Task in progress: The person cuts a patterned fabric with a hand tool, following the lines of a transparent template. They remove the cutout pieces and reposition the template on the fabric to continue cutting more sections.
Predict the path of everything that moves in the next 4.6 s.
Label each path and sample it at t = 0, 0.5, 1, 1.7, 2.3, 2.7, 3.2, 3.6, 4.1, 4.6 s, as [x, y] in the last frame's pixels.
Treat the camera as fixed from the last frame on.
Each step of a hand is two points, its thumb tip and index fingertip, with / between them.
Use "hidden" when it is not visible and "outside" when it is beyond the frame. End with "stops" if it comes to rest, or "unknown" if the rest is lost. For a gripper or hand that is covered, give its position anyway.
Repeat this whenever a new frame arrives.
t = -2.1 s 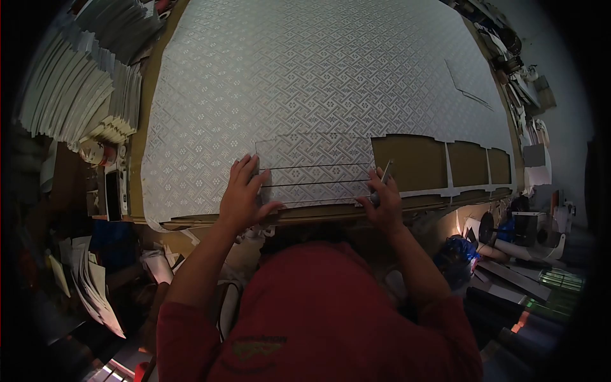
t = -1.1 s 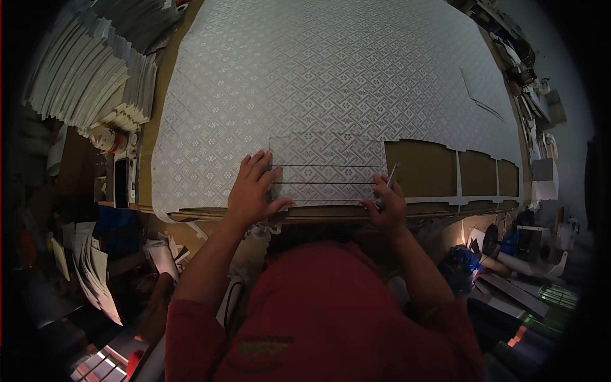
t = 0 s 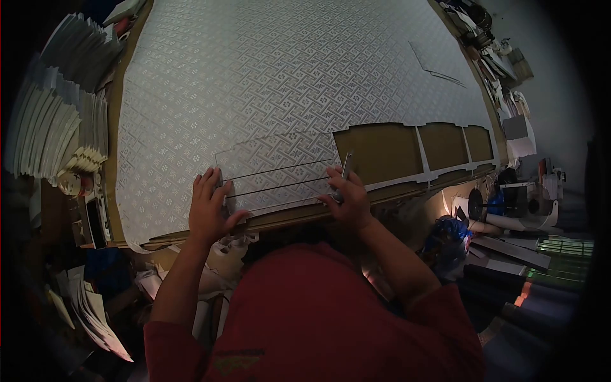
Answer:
utility knife: [345, 172] [344, 172] [344, 172] [345, 172] [344, 172] [344, 172] [343, 171] [344, 172] [344, 170] [370, 192]
right hand: [321, 198]/[331, 183] [321, 199]/[330, 184] [320, 198]/[329, 183] [320, 197]/[330, 181] [320, 197]/[331, 182] [321, 197]/[330, 184] [320, 198]/[327, 172] [321, 199]/[329, 171] [324, 199]/[332, 179] [362, 203]/[362, 191]

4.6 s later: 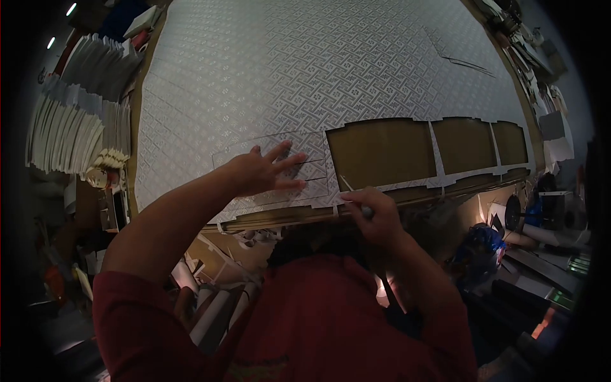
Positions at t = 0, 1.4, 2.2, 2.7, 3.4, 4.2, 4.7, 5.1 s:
utility knife: [356, 198] [255, 209] [300, 229] [341, 207] [335, 206] [329, 144] [340, 122] [322, 123]
right hand: [347, 209]/[346, 196] [250, 215]/[246, 210] [291, 235]/[287, 224] [335, 206]/[341, 203] [327, 206]/[335, 204] [324, 144]/[331, 141] [335, 127]/[334, 121] [320, 132]/[318, 126]

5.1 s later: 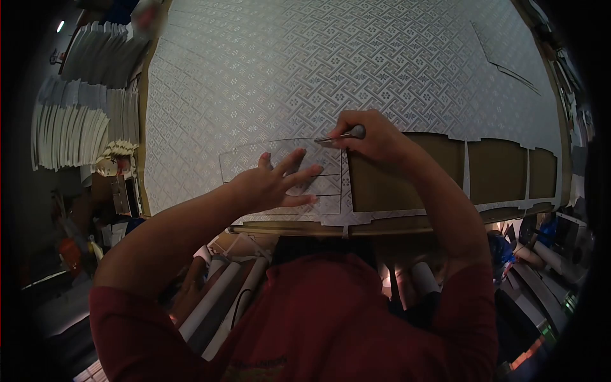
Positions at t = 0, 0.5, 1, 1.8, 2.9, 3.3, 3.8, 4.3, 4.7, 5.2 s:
utility knife: [342, 136] [335, 158] [323, 156] [328, 135] [244, 139] [240, 135] [222, 131] [232, 136] [235, 143] [221, 151]
left hand: [277, 185]/[316, 196] [286, 190]/[320, 198] [290, 198]/[316, 199] [290, 203]/[315, 197] [304, 200]/[319, 180] [306, 207]/[324, 175] [269, 202]/[314, 198] [299, 198]/[325, 187] [317, 206]/[328, 169] [316, 204]/[328, 169]
right hand: [338, 146]/[337, 138] [328, 159]/[333, 155] [316, 154]/[323, 152] [323, 138]/[322, 129] [244, 145]/[240, 139] [242, 139]/[238, 135] [230, 138]/[225, 137] [233, 145]/[232, 140] [234, 150]/[233, 144] [220, 155]/[218, 149]

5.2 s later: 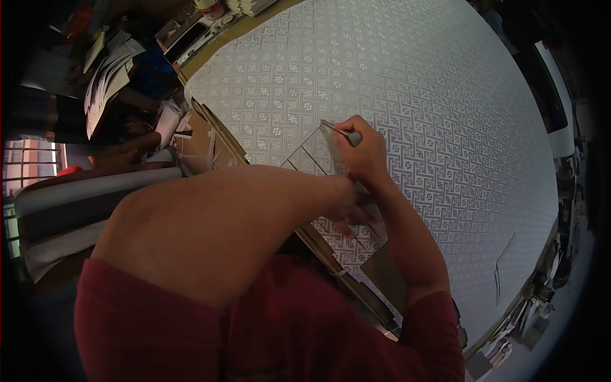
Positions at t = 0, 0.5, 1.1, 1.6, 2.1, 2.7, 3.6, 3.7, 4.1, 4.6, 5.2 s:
transparent template with black lines: [334, 187] [337, 185] [323, 194] [336, 190] [339, 196] [336, 196] [282, 103] [277, 97] [271, 92] [256, 101] [272, 101]
utility knife: [341, 132] [338, 107] [269, 164] [358, 131] [405, 267] [316, 263] [363, 227] [363, 219] [347, 207] [318, 189] [509, 294]
patterned fabric cutout: hidden hidden hidden [337, 194] [337, 194] [337, 194] [337, 194] [337, 194] [334, 192] [338, 194] [492, 260]
left hand: [347, 240]/[372, 224] [296, 193]/[345, 236] [297, 209]/[341, 239] [345, 235]/[372, 224] [341, 201]/[357, 220] [298, 177]/[338, 178] [261, 101]/[266, 89] [256, 97]/[261, 83] [259, 108]/[266, 89] [257, 103]/[256, 90] [256, 102]/[258, 83]
right hand: [336, 134]/[340, 128] [336, 115]/[333, 107] [280, 168]/[271, 168] [350, 138]/[346, 125] [401, 268]/[410, 257] [310, 260]/[314, 254] [330, 234]/[346, 225] [326, 227]/[343, 218] [315, 217]/[329, 208] [300, 210]/[306, 198] [485, 296]/[494, 290]

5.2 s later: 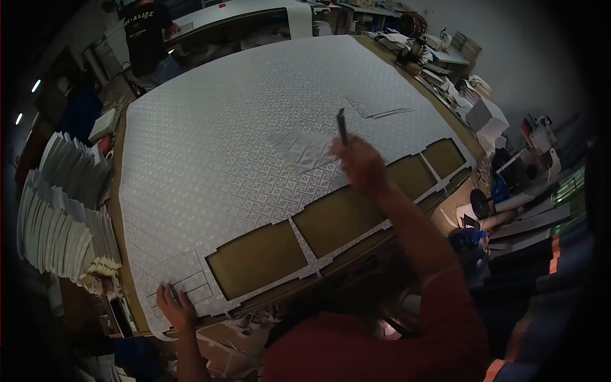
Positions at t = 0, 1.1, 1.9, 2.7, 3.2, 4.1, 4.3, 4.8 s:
transparent template with black lines: [181, 283] [165, 290] [170, 292] [174, 297] stops
utility knife: [343, 130] [224, 277] [209, 287] [216, 292] stops
patterned fabric cutout: [307, 153] [342, 128] stops
left hand: [178, 293]/[166, 286] [189, 306]/[174, 293] [165, 314]/[148, 296] [168, 321]/[156, 305] stops
right hand: [341, 157]/[334, 149] [221, 290]/[218, 281] [208, 303]/[203, 294] [212, 308]/[208, 295] [213, 308]/[209, 294] [212, 307]/[206, 299] stops

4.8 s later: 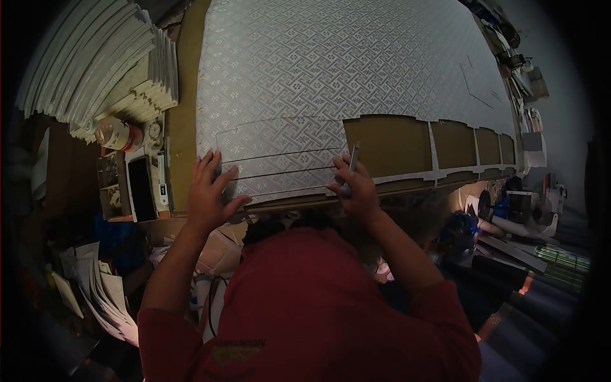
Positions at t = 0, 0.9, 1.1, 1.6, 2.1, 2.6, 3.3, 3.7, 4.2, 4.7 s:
left hand: [246, 197]/[234, 171] [246, 198]/[220, 158] [246, 198]/[220, 158] [246, 199]/[229, 167] stops

